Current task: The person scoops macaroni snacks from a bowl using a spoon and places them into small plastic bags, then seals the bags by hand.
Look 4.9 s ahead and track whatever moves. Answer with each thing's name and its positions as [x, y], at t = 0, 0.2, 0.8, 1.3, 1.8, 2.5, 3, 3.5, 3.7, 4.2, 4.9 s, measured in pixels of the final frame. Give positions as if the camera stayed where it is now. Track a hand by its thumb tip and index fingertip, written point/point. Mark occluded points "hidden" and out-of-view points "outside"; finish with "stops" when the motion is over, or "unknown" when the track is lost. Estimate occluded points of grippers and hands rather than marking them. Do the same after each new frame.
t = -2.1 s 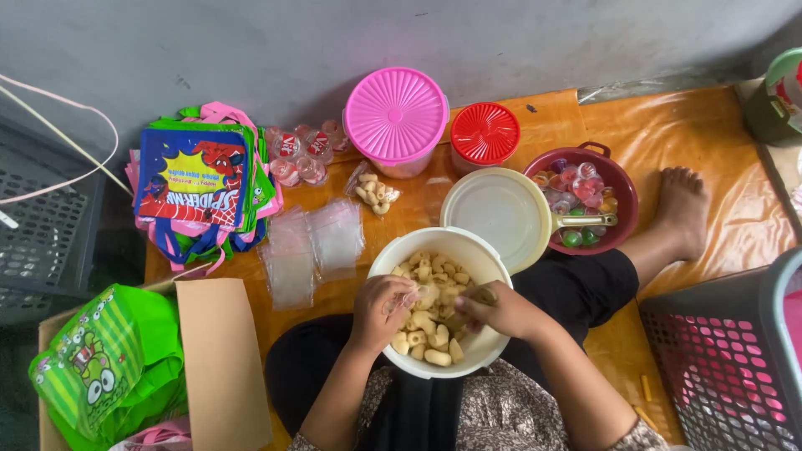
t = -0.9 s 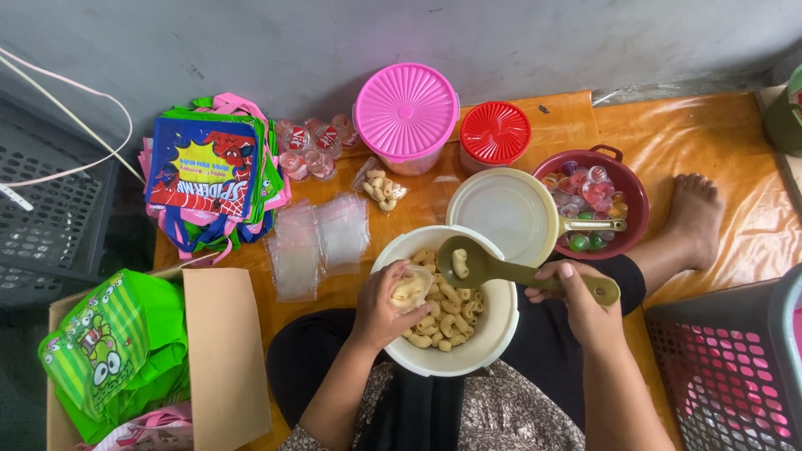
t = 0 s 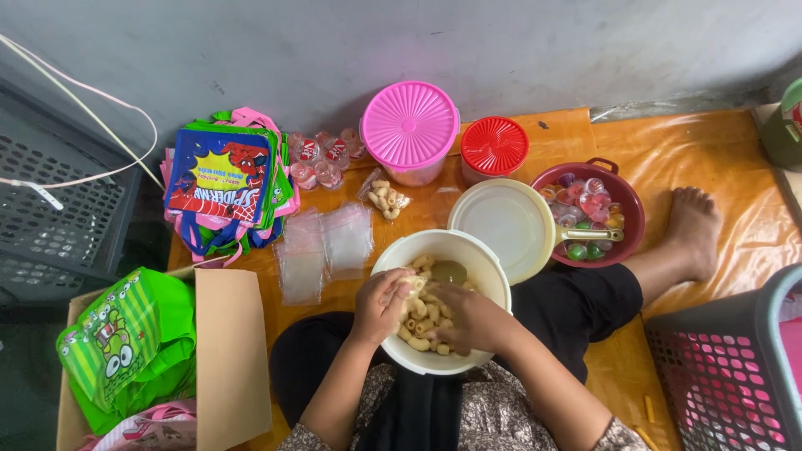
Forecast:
small clear plastic bag: [409, 293] [410, 286] [425, 282] [424, 295] [426, 295] [424, 295] [417, 296] [417, 303] stops
left hand: [410, 285]/[411, 272] [417, 286]/[407, 268] [446, 317]/[412, 261] [453, 327]/[426, 273] [450, 325]/[433, 280] [447, 320]/[432, 286] [440, 299]/[432, 274] [422, 289]/[426, 282] [421, 289]/[427, 286] [413, 281]/[412, 277] [413, 285]/[411, 280]
right hand: [429, 334]/[429, 290] [393, 326]/[404, 269] [441, 302]/[436, 246] [435, 294]/[431, 276] [432, 288]/[432, 264] [430, 290]/[434, 271] [434, 289]/[432, 277] [429, 291]/[426, 285] [436, 286]/[430, 284] [432, 283]/[434, 278] [429, 291]/[429, 283]

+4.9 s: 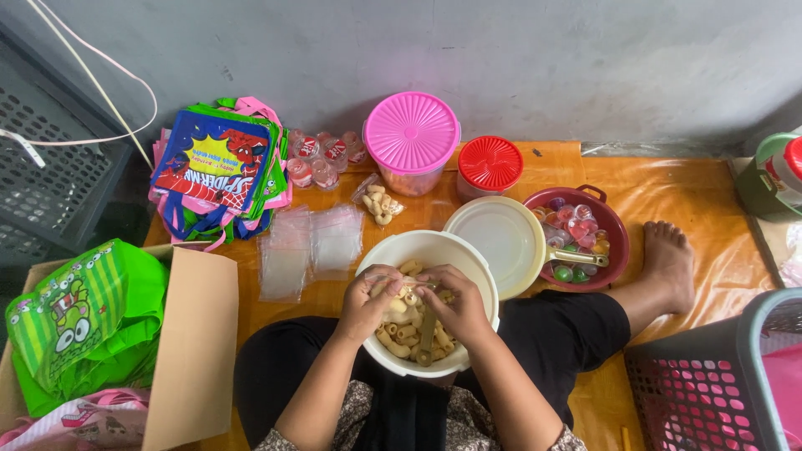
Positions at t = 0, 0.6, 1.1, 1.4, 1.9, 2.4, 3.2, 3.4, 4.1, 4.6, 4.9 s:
small clear plastic bag: [403, 298] [405, 299] [407, 302] [407, 303] [407, 304] [406, 305] [399, 302] [396, 298] [392, 295] [372, 252] [376, 198]
left hand: [403, 280]/[401, 275] [411, 287]/[409, 280] [412, 292]/[408, 278] [406, 286]/[407, 282] [400, 281]/[403, 284] [413, 290]/[414, 287] [389, 279]/[392, 283] [379, 274]/[382, 278] [368, 267]/[371, 269] [360, 248]/[359, 235] [353, 183]/[337, 198]
right hand: [419, 287]/[419, 279] [418, 287]/[418, 286] [421, 286]/[421, 287] [417, 288]/[418, 289] [421, 286]/[422, 288] [417, 291]/[419, 292] [413, 290]/[416, 290] [417, 290]/[421, 288] [422, 286]/[431, 291] [469, 263]/[458, 261] [461, 265]/[453, 256]

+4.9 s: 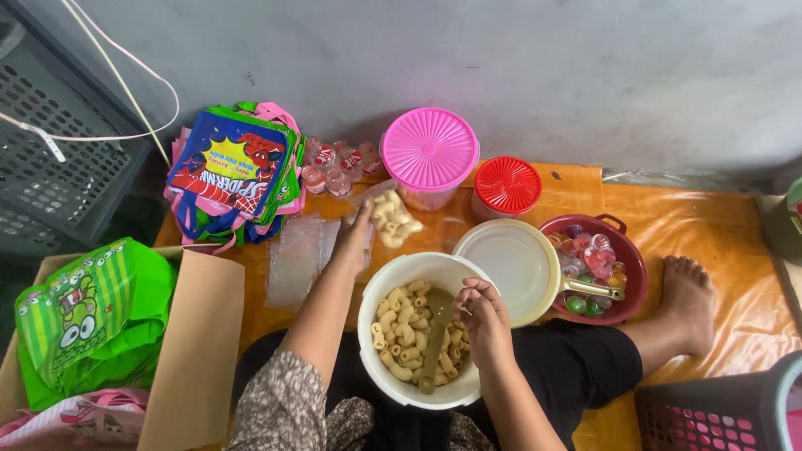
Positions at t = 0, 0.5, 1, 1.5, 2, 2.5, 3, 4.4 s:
white plastic tub of macaroni snacks: [430, 330] [428, 329] [424, 327] [424, 313] [403, 286] [387, 325] [378, 358] [440, 338]
small clear plastic bag: [390, 215] [413, 235] stops
round cream plastic lid: [506, 271] [506, 271] [502, 266] [681, 273] [758, 326] [565, 279] [524, 310] [593, 362]
left hand: [367, 200]/[350, 212] [379, 286]/[382, 266] [372, 285]/[375, 267] [365, 282]/[368, 263] [335, 280]/[335, 262] [341, 284]/[347, 275] [334, 281]/[353, 280] [284, 280]/[282, 278]
right hand: [473, 294]/[465, 283] [447, 295]/[455, 277] [522, 297]/[546, 300] [711, 336]/[742, 343] outside [632, 300]/[641, 292] [581, 308]/[583, 298] [633, 339]/[633, 323]

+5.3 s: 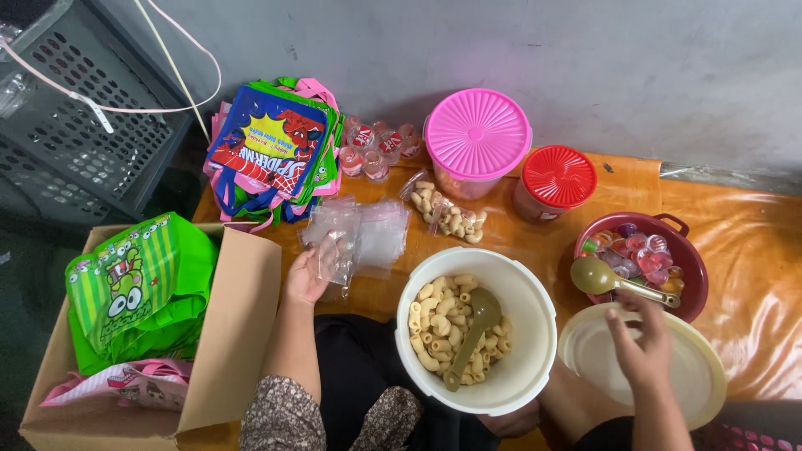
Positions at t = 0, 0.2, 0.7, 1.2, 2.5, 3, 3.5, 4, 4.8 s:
olive green plastic spoon: [474, 335] [474, 335] [474, 335] [474, 335] [474, 335] [478, 320] [475, 293] [498, 309] [548, 328]
small clear plastic bag: [333, 247] [340, 246] [469, 319] [464, 320] [458, 333] [444, 308] stops
left hand: [314, 248]/[323, 239] [333, 258]/[324, 232] [445, 329]/[464, 295] [479, 317]/[463, 302] [457, 361]/[475, 317] [462, 333]/[447, 294] [463, 332]/[458, 282] [461, 330]/[458, 283] [461, 325]/[451, 274]
right hand: [611, 312]/[616, 293] [529, 319]/[530, 292] [492, 306]/[504, 282] [493, 308]/[493, 305] [472, 377]/[455, 340] [473, 365]/[457, 361] [481, 315]/[484, 319] [484, 323]/[496, 328] [595, 304]/[569, 317]

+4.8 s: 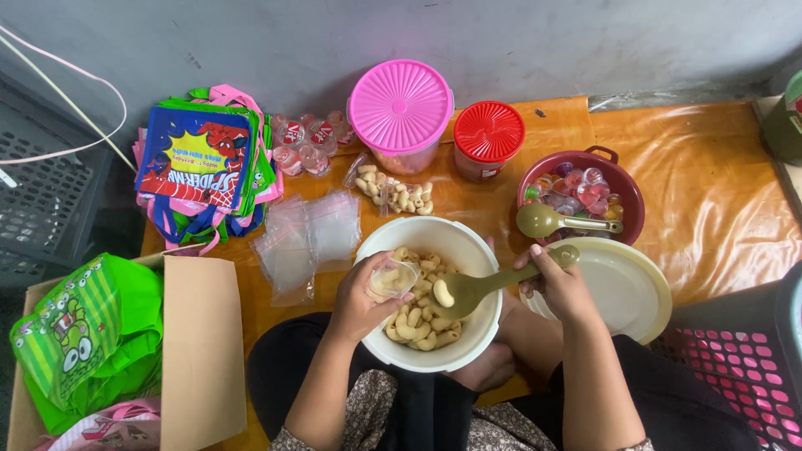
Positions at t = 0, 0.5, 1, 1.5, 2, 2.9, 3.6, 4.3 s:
olive green plastic spoon: [499, 279] [474, 273] [427, 259] [444, 286] [496, 283] [501, 255] [457, 258] [443, 290]
left hand: [410, 296]/[390, 250] [413, 305]/[394, 250] [398, 276]/[393, 246] [394, 282]/[401, 267] [405, 295]/[378, 245] [408, 304]/[393, 252] [408, 301]/[386, 247] [400, 292]/[396, 252]
right hand: [537, 246]/[517, 264] [509, 292]/[493, 281] [431, 280]/[433, 275] [439, 288]/[454, 306] [548, 242]/[524, 263] [576, 231]/[541, 245] [490, 278]/[483, 272] [442, 288]/[454, 307]

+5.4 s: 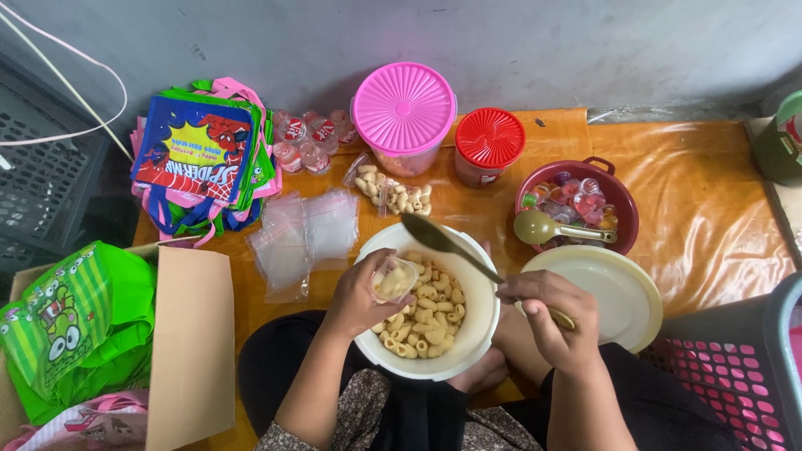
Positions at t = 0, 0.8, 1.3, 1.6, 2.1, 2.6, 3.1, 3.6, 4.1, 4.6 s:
olive green plastic spoon: [479, 264] [447, 308] [492, 297] [499, 277] [475, 264] [439, 274] [458, 318] [496, 286] [500, 271] [483, 260]
left hand: [409, 301]/[392, 252] [406, 293]/[390, 249] [405, 295]/[389, 249] [406, 298]/[391, 250] [412, 298]/[393, 251] [388, 277]/[396, 255] [401, 281]/[390, 251] [403, 287]/[389, 252] [409, 297]/[389, 253] [409, 301]/[390, 254]
right hand: [522, 300]/[499, 292] [435, 299]/[446, 309] [532, 262]/[517, 282] [550, 247]/[528, 264] [518, 302]/[496, 289] [447, 307]/[448, 313] [457, 296]/[455, 317] [540, 255]/[522, 273] [557, 249]/[532, 263] [525, 299]/[507, 286]

